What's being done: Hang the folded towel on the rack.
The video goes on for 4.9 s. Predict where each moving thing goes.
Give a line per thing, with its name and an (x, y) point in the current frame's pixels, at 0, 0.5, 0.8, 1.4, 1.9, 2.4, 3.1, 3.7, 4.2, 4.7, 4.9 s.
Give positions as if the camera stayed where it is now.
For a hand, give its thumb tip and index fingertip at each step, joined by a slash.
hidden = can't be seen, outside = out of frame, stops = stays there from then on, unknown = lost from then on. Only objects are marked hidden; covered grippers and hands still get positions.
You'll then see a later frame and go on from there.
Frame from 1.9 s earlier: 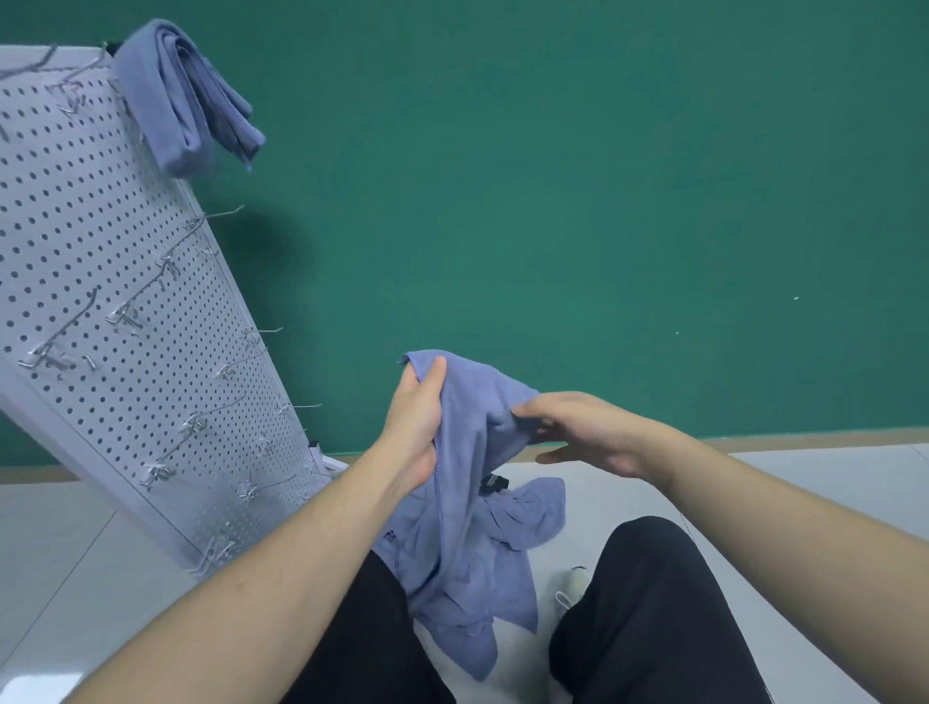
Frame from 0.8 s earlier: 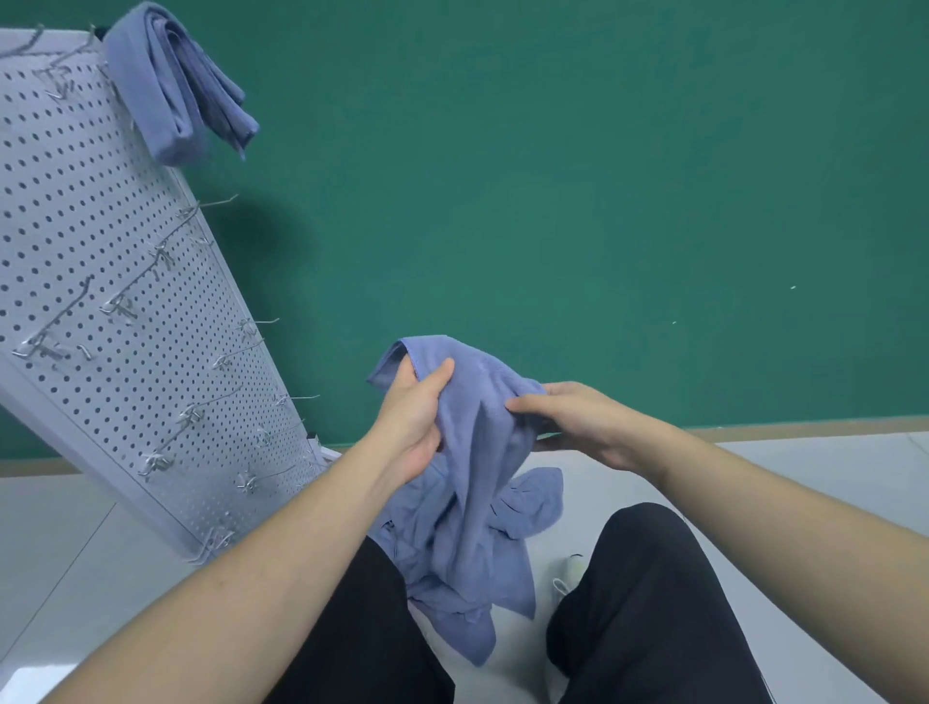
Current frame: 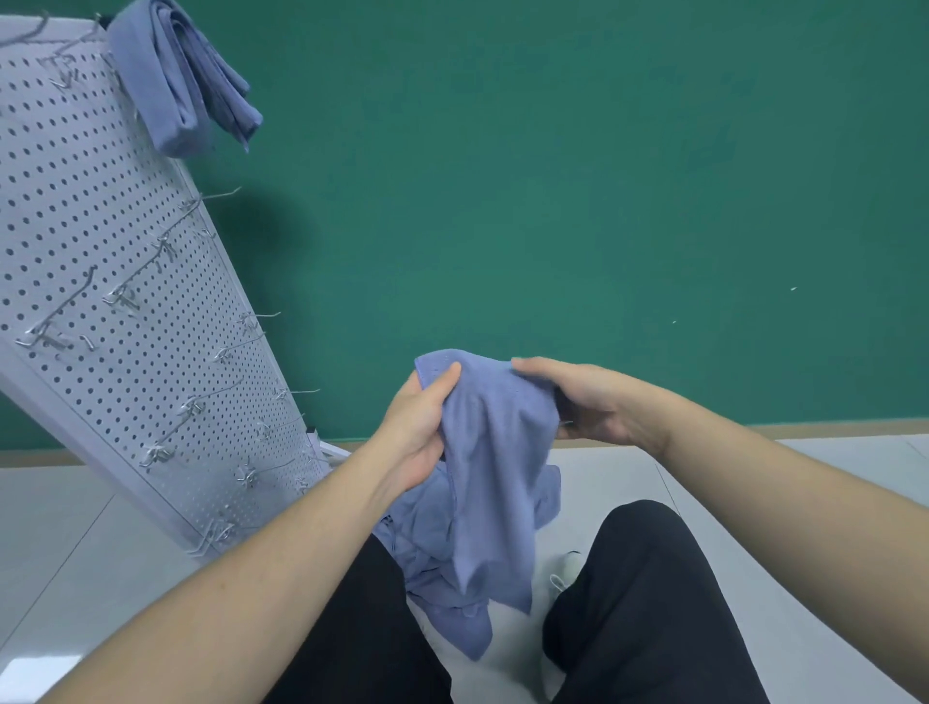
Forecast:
blue-purple towel: (496, 457) (492, 459) (509, 480) (482, 460) (487, 466) (491, 464) (500, 444) (478, 450) (481, 465) (484, 443) (477, 435)
left hand: (459, 365)/(469, 362) (449, 401)/(460, 401) (461, 402)/(464, 402) (446, 390)/(455, 370) (461, 414)/(464, 392) (453, 407)/(458, 406) (464, 349)/(463, 361) (457, 376)/(453, 372) (461, 390)/(455, 397) (470, 364)/(490, 379) (446, 349)/(471, 361)
right hand: (510, 370)/(507, 390) (522, 378)/(521, 367) (542, 376)/(517, 366) (525, 397)/(512, 395) (522, 405)/(513, 373) (530, 393)/(531, 394) (534, 325)/(549, 332) (535, 347)/(519, 371) (494, 395)/(513, 402) (485, 370)/(483, 376) (503, 389)/(470, 369)

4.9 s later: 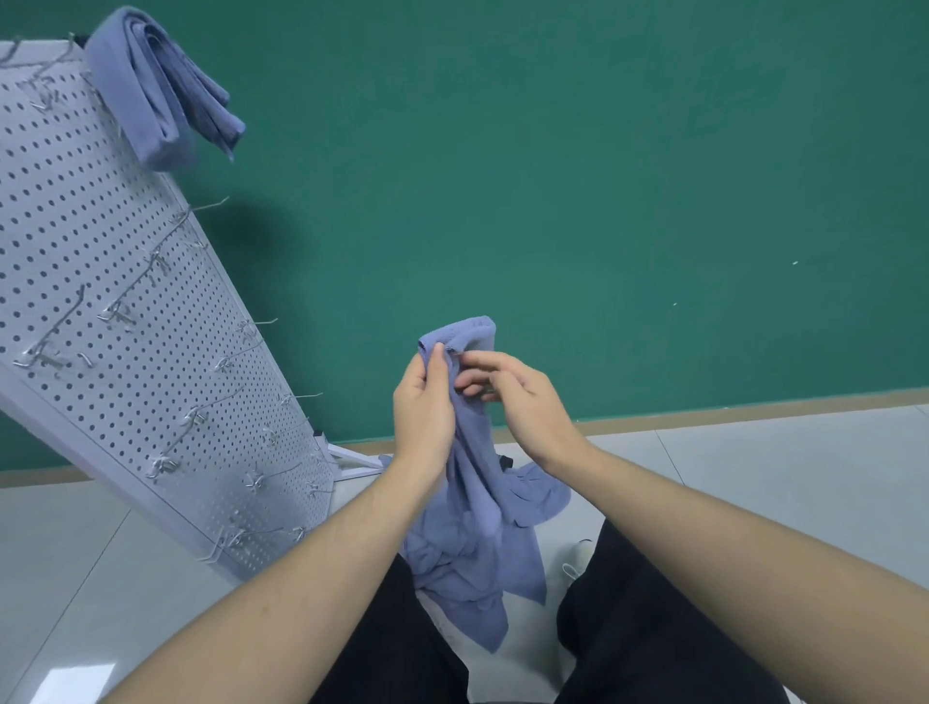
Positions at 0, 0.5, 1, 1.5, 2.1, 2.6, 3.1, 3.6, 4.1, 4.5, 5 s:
blue-purple towel: (472, 428) (470, 417) (448, 426) (442, 408) (337, 312) (224, 192) (161, 108) (100, 46) (83, 62) (77, 71) (78, 80)
left hand: (436, 345)/(462, 355) (423, 331)/(443, 332) (373, 350)/(401, 352) (347, 405)/(330, 389) (314, 278)/(295, 291) (190, 134)/(179, 117) (128, 64)/(97, 44) (54, 9)/(74, 21) (25, 33)/(33, 33) (11, 36)/(13, 28) (45, 61)/outside
right hand: (496, 381)/(461, 363) (459, 405)/(488, 367) (439, 454)/(448, 438) (429, 426)/(437, 383) (349, 305)/(340, 264) (260, 169)/(223, 112) (188, 54)/(137, 9) outside outside (77, 27)/outside (78, 19)/(51, 13)

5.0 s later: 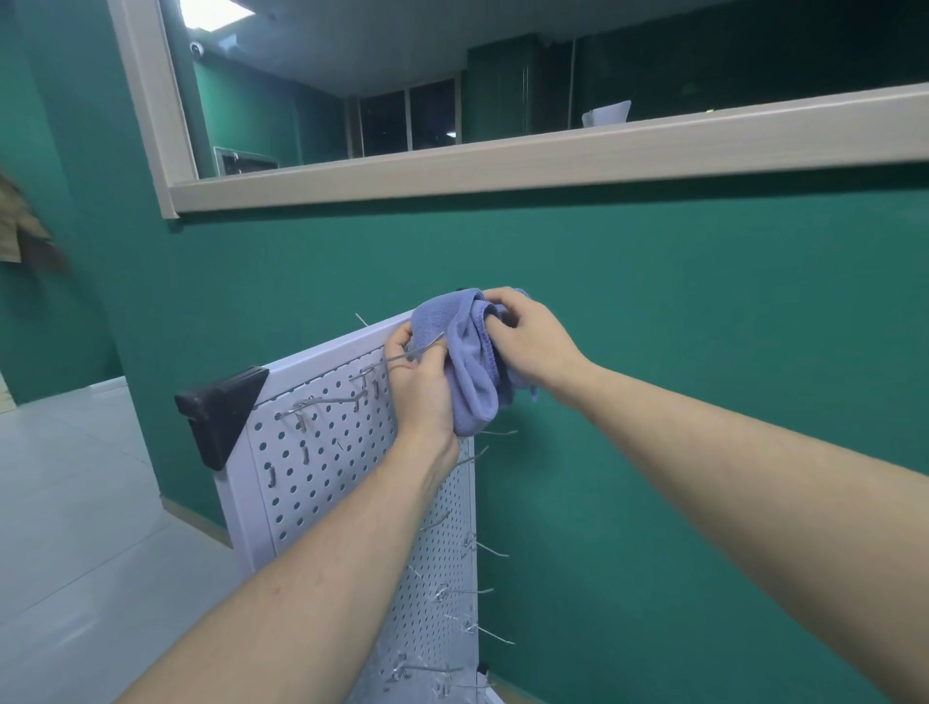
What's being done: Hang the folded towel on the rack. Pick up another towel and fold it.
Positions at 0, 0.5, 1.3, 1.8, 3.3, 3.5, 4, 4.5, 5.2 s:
blue-purple towel: (464, 356) (466, 349) (455, 349) (459, 377) hidden hidden hidden hidden hidden
left hand: (449, 340)/(428, 319) (447, 340)/(429, 318) (471, 410)/(435, 365) (530, 492)/(480, 415) outside outside outside outside outside
right hand: (488, 313)/(470, 305) (481, 300)/(458, 287) (449, 368)/(476, 370) (506, 418)/(524, 465) outside outside outside outside outside

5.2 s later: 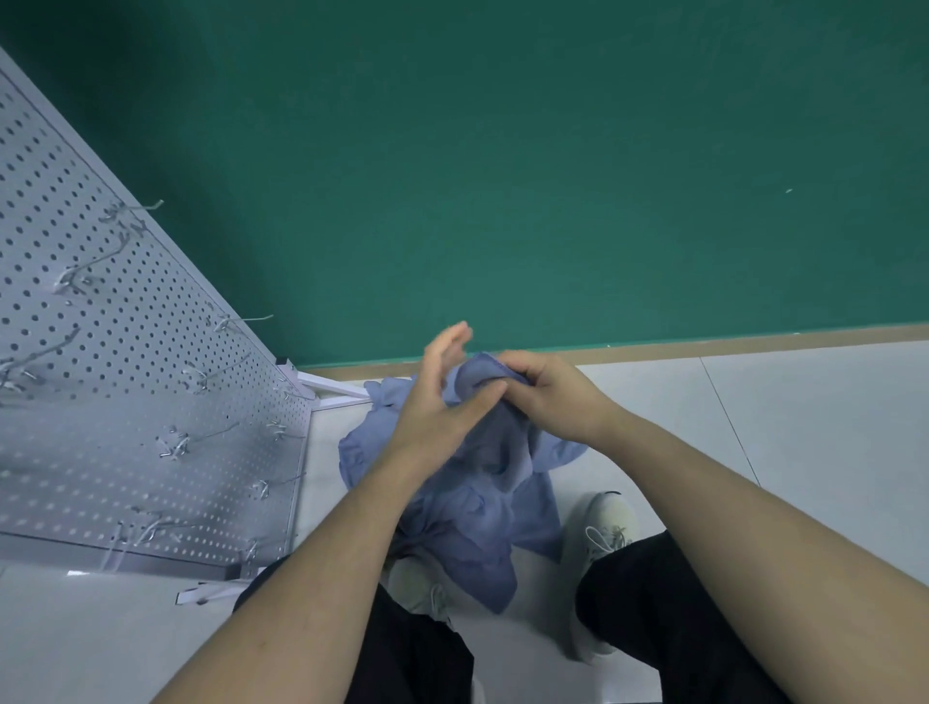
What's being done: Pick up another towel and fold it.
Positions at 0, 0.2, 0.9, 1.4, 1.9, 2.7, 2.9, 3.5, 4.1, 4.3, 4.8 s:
blue-purple towel: (491, 433) (494, 434) (493, 429) (503, 406) (499, 404) (490, 425) (490, 421) (491, 439) (492, 438) (486, 438) (494, 423)
left hand: (499, 379)/(477, 332) (475, 363)/(490, 355) (499, 398)/(479, 374) (446, 394)/(433, 398) (414, 405)/(412, 398) (444, 360)/(455, 370) (448, 355)/(463, 358) (479, 362)/(482, 359) (474, 361)/(483, 359) (473, 360)/(473, 353) (462, 352)/(469, 358)
right hand: (497, 381)/(474, 383) (486, 373)/(484, 366) (519, 328)/(512, 340) (606, 305)/(594, 315) (590, 313)/(607, 321) (510, 346)/(518, 352) (515, 345)/(509, 350) (483, 361)/(477, 369) (481, 358)/(474, 363) (484, 359)/(464, 354) (507, 366)/(502, 341)

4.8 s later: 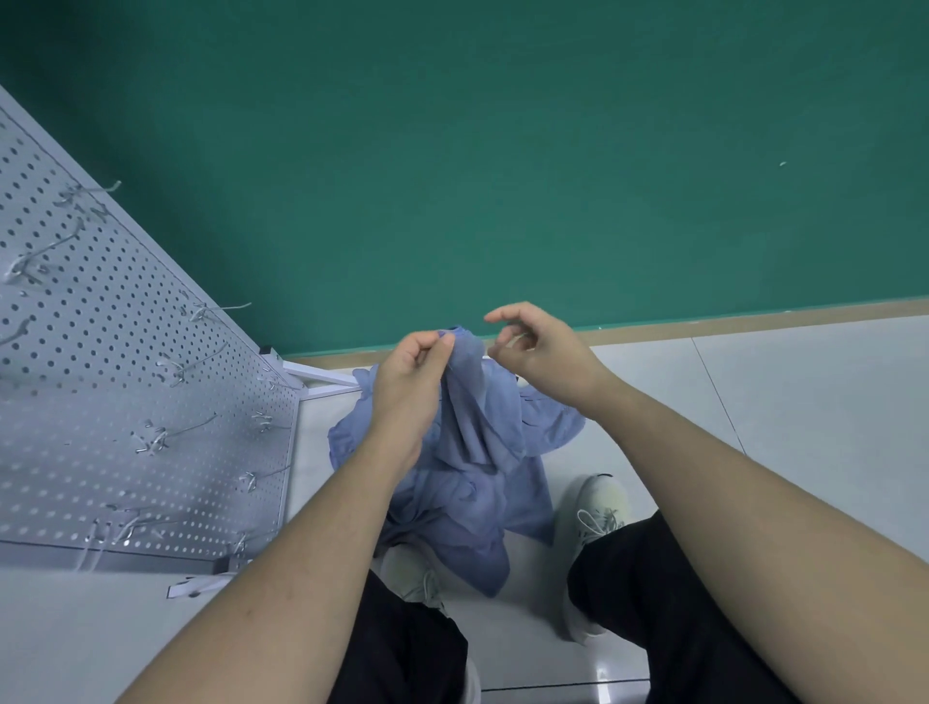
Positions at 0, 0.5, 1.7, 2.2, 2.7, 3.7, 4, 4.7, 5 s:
blue-purple towel: (479, 409) (475, 408) (462, 402) (486, 312) (514, 491) (629, 490) (503, 553) (693, 595) (648, 612)
left hand: (445, 336)/(451, 343) (432, 333)/(434, 348) (392, 332)/(400, 344) (351, 201)/(362, 215) unknown
right hand: (492, 350)/(487, 325) (474, 364)/(489, 342) (513, 353)/(533, 359) (547, 232)/(599, 207) unknown

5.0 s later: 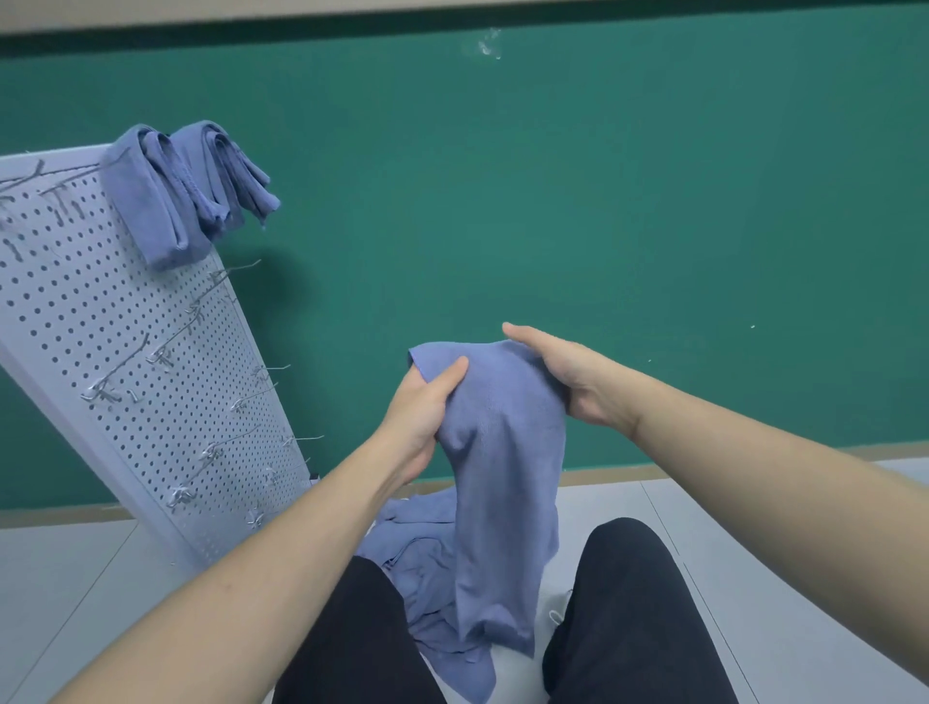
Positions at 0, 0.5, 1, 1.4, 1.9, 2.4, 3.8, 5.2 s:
blue-purple towel: (502, 476) (471, 478) (504, 486) (457, 479) (492, 475) (473, 487) (481, 515) (470, 470)
left hand: (464, 360)/(468, 356) (417, 360)/(443, 373) (449, 385)/(457, 382) (426, 384)/(430, 388) (440, 393)/(448, 394) (434, 385)/(433, 380) (447, 439)/(438, 457) (439, 380)/(455, 395)
right hand: (499, 333)/(490, 360) (487, 379)/(475, 386) (492, 358)/(487, 386) (490, 384)/(482, 396) (506, 371)/(504, 380) (519, 375)/(502, 370) (512, 441)/(506, 432) (445, 384)/(480, 405)

